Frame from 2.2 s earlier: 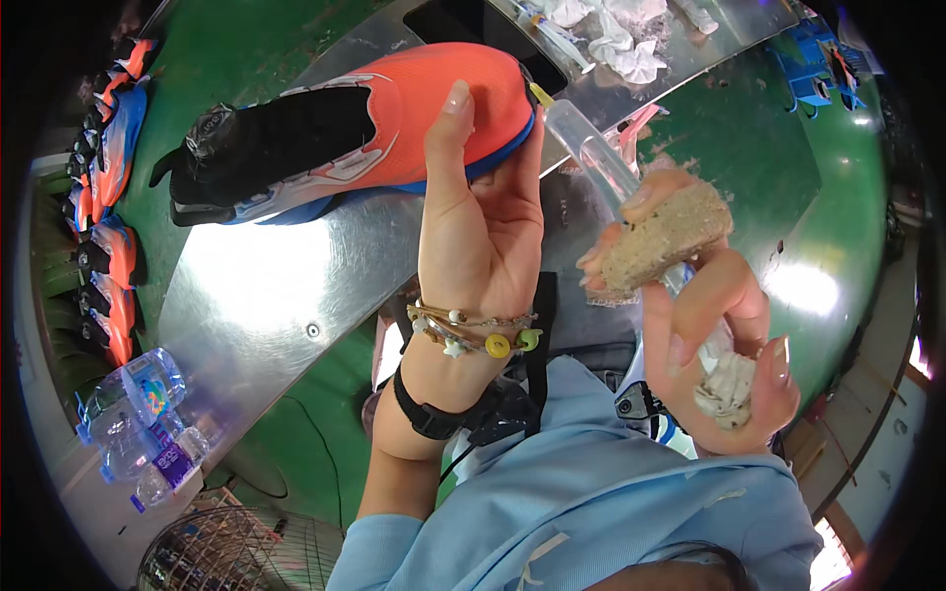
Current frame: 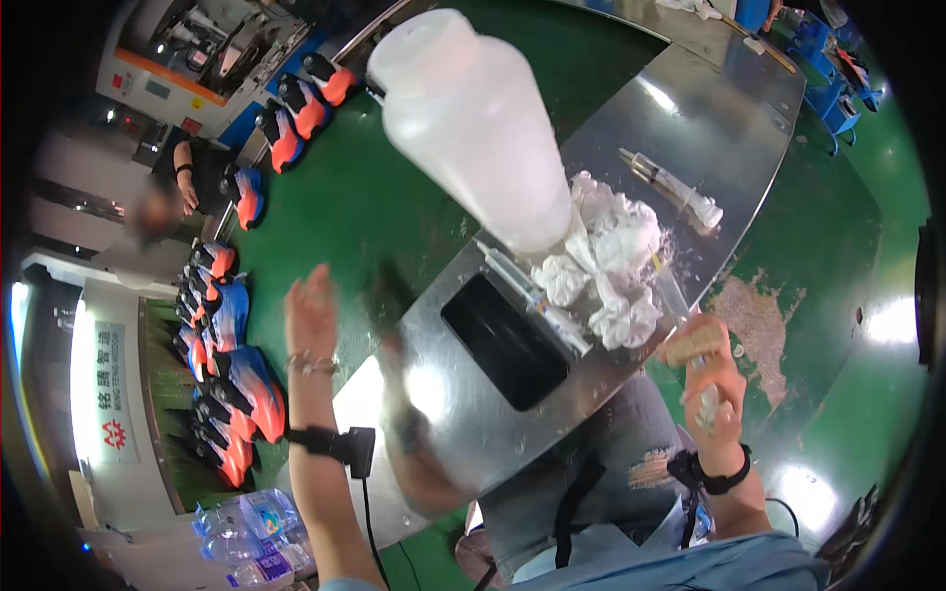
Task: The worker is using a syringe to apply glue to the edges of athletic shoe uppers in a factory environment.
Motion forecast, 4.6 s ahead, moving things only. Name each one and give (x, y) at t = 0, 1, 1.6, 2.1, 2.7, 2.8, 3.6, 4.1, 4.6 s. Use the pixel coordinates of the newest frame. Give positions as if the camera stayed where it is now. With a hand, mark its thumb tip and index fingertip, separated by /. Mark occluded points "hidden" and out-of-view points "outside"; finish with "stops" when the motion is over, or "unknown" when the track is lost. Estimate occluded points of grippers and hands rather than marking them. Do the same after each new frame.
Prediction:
glue syringe with sponge pad: (687, 328) (683, 359) (655, 412) outside outside (474, 590) (462, 544) (502, 540) (465, 513)
orange and blue athletic shoe: hidden (358, 440) (365, 526) outside outside (305, 578) (326, 508) (361, 482) (379, 458)
left hand: (289, 295)/(311, 287) (325, 454)/(342, 413) (266, 530)/(251, 488) outside/(284, 577) outside/(255, 538) (330, 588)/(253, 531) (230, 481)/(208, 448) (230, 437)/(217, 415) (287, 472)/(280, 467)
right hand: (718, 406)/(687, 387) (699, 440)/(673, 406) (679, 454)/(636, 440) unknown

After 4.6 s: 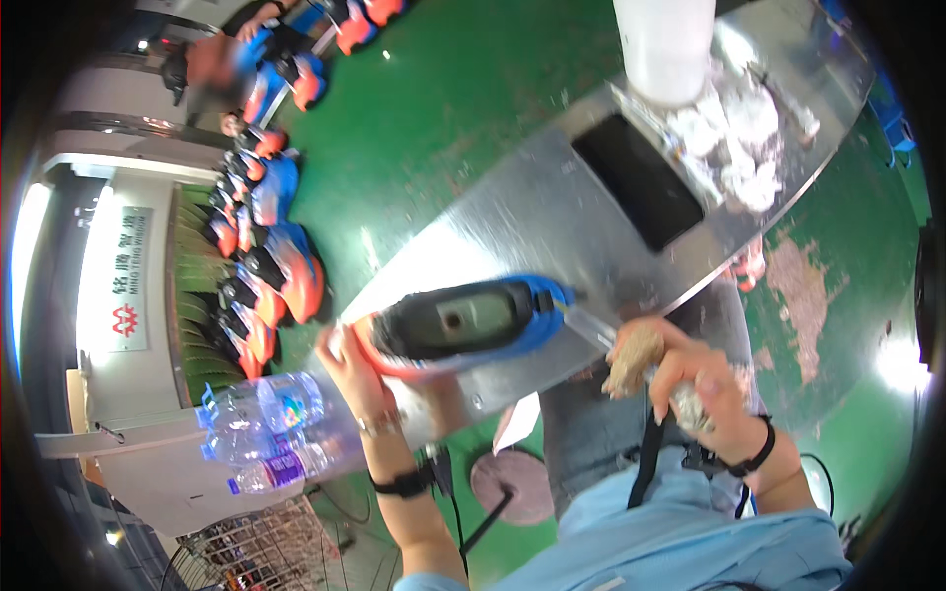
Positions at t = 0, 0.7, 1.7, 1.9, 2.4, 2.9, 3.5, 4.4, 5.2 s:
glue syringe with sponge pad: (624, 352) (623, 380) (759, 436) (773, 424) (762, 408) (740, 413) (834, 316) (817, 220) (814, 173)
orange and blue athletic shoe: (455, 325) (520, 378) (558, 356) (576, 333) (584, 301) (565, 265) (365, 209) (288, 226) (288, 226)
orange and blue athletic shoe: outside outside outside outside outside outside outside outside (494, 246)
left hand: (340, 333)/(331, 328) (523, 480)/(525, 443) (623, 392)/(649, 316) (635, 360)/(657, 287) (648, 299)/(658, 261) (648, 263)/(665, 251) (370, 241)/(405, 222) outside/(495, 16) (409, 382)/(440, 350)
right hand: (709, 377)/(659, 415) (711, 388)/(659, 431) (859, 510)/(779, 540) (856, 507)/(791, 529) (819, 524)/(762, 515) (766, 524)/(735, 496) (840, 431)/(805, 392) (851, 283)/(819, 281) (817, 234)/(815, 226)

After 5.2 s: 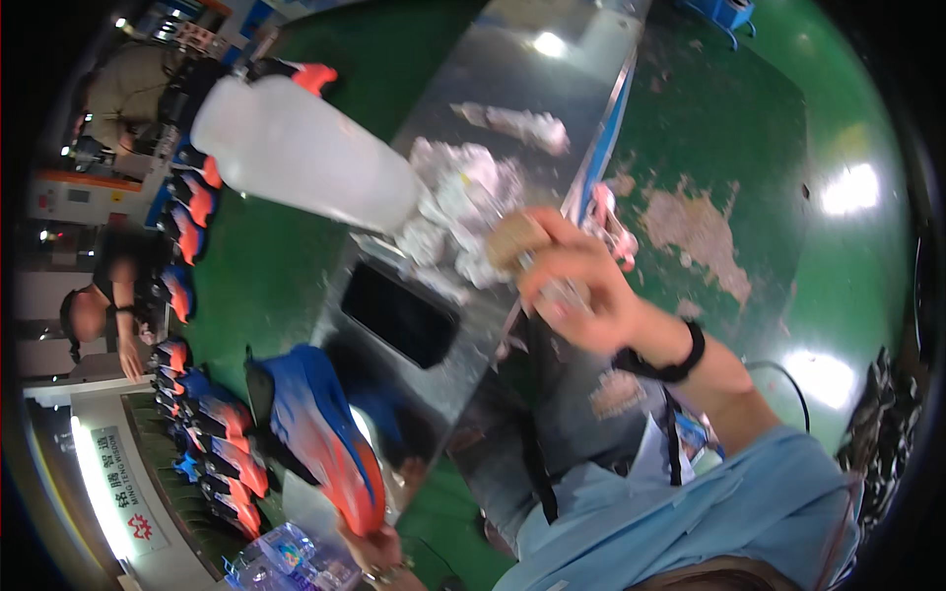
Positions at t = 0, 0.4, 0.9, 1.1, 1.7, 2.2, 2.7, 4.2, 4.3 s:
glue syringe with sponge pad: (517, 244) (499, 264) (401, 447) (400, 547) (398, 550) (382, 493) (403, 478) stops
orange and blue athletic shoe: (318, 431) (365, 497) (323, 535) outside outside (270, 530) (306, 478) (380, 475) (383, 475)
left hand: (332, 521)/(344, 492) (351, 565)/(349, 549) (244, 529)/(222, 493) (273, 558)/(232, 495) (300, 581)/(234, 486) (218, 517)/(202, 453) (194, 463)/(217, 447) (408, 549)/(410, 535) (415, 550)/(415, 532)
right hand: (542, 309)/(537, 302) (516, 311)/(507, 304) (513, 529)/(483, 471) outside outside (426, 564)/(454, 562) (460, 485)/(460, 520) (439, 473)/(454, 502) (442, 474)/(455, 503)

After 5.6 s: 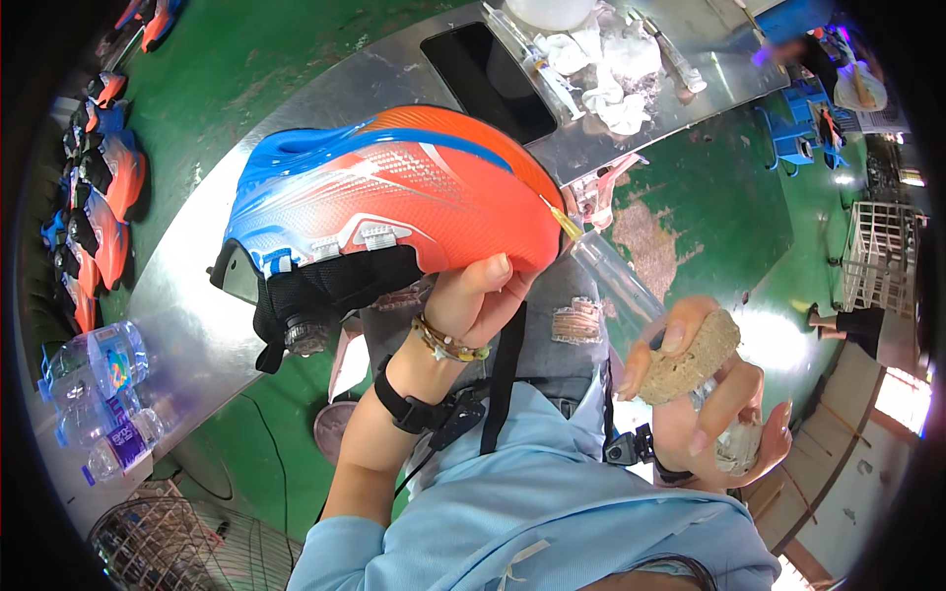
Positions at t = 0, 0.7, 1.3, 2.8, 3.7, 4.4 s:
glue syringe with sponge pad: (662, 334) (630, 315) (620, 316) (694, 111) (666, 119) (755, 264)
orange and blue athletic shoe: (387, 214) (396, 126) (398, 86) hidden (112, 159) (112, 159)
left hand: (485, 259)/(512, 198) (483, 129)/(509, 123) (471, 104)/(509, 113) unknown
right hand: (786, 417)/(697, 448) (725, 456)/(625, 419) (673, 449)/(614, 410) (734, 149)/(695, 156) (675, 170)/(644, 167) (872, 404)/(765, 412)

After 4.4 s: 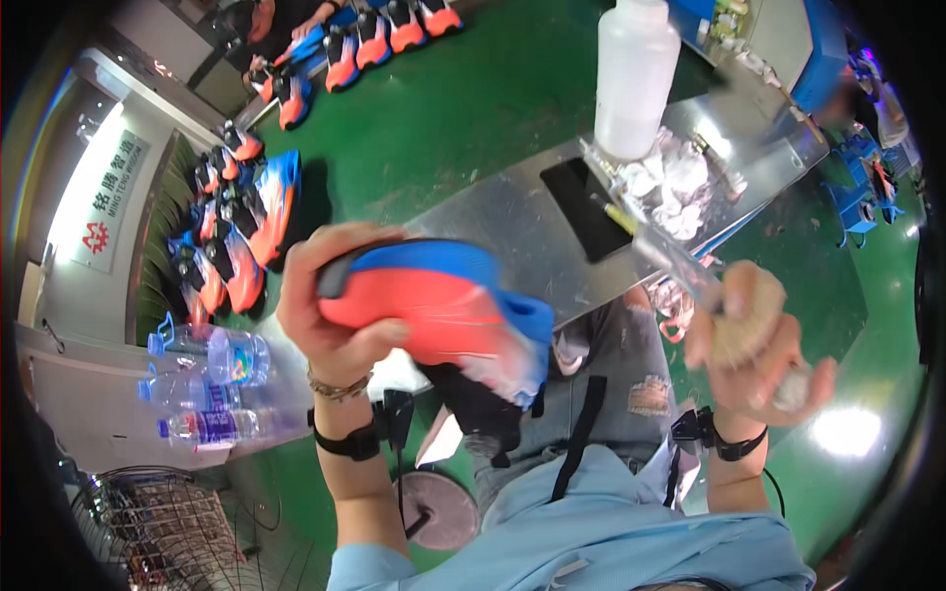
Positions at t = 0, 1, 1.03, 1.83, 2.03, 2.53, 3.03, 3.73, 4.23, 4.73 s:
glue syringe with sponge pad: (717, 298) (634, 323) (627, 323) (583, 335) (592, 340) (581, 310) (553, 312) (585, 366) (667, 388) (677, 363)
orange and blue athletic shoe: (436, 328) (423, 298) (418, 296) (380, 322) (381, 331) (409, 309) (413, 333) (460, 345) (495, 319) (504, 295)
left hand: (410, 330)/(346, 236) (436, 288)/(367, 157) (418, 274)/(357, 156) (263, 209)/(288, 203) (267, 209)/(293, 207) (312, 254)/(336, 249) (354, 415)/(369, 406) (484, 443)/(499, 400) (566, 365)/(581, 307) (584, 309)/(591, 266)
right hand: (832, 367)/(750, 395) (773, 327)/(706, 398) (763, 326)/(698, 393) (696, 315)/(626, 380) (695, 320)/(632, 386) (653, 310)/(605, 358) (613, 311)/(577, 356) (679, 363)/(645, 411) (763, 410)/(701, 456) (749, 407)/(703, 440)

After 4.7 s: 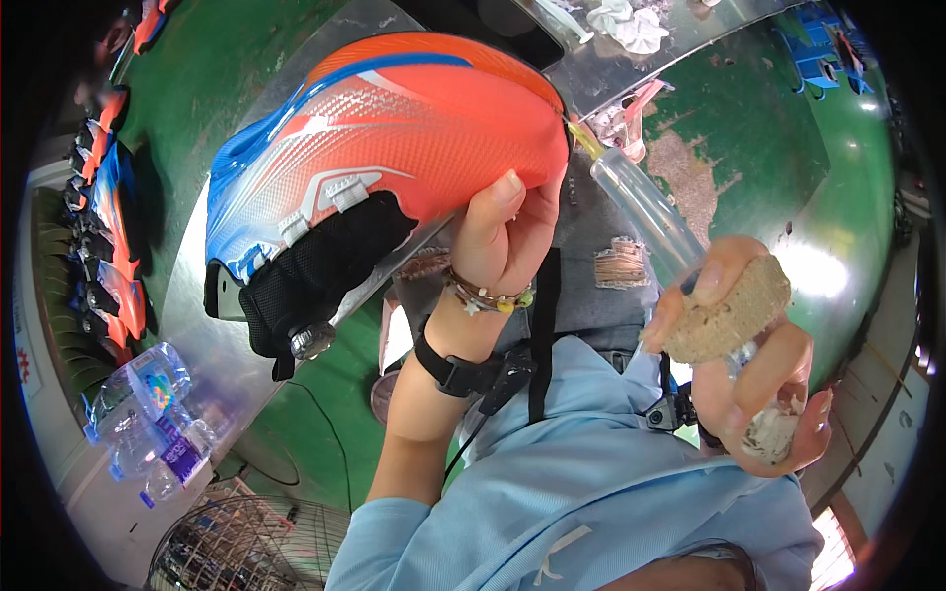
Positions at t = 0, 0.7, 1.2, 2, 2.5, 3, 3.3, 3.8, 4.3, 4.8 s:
glue syringe with sponge pad: (698, 281) (639, 296) (687, 274) (724, 78) (730, 50) (736, 51) (723, 71) (769, 76) (722, 28) (780, 108)
orange and blue athletic shoe: (377, 177) (358, 119) (339, 105) (146, 129) stops
orange and blue athletic shoe: hidden hidden hidden hidden hidden hidden hidden hidden (300, 228) (238, 344)
left hand: (501, 177)/(503, 99) (479, 103)/(503, 98) (442, 70)/(470, 71) (161, 237)/(122, 245) (151, 251)/(115, 257) (224, 11)/(231, 13) outside outside (150, 157)/(167, 122) (151, 389)/(117, 333)
right hand: (829, 415)/(741, 430) (724, 438)/(659, 409) (713, 428)/(678, 376) (771, 156)/(729, 143) (771, 115)/(738, 101) (804, 109)/(767, 111) (799, 110)/(761, 112) (836, 150)/(794, 138) (754, 66)/(711, 72) (869, 204)/(804, 215)

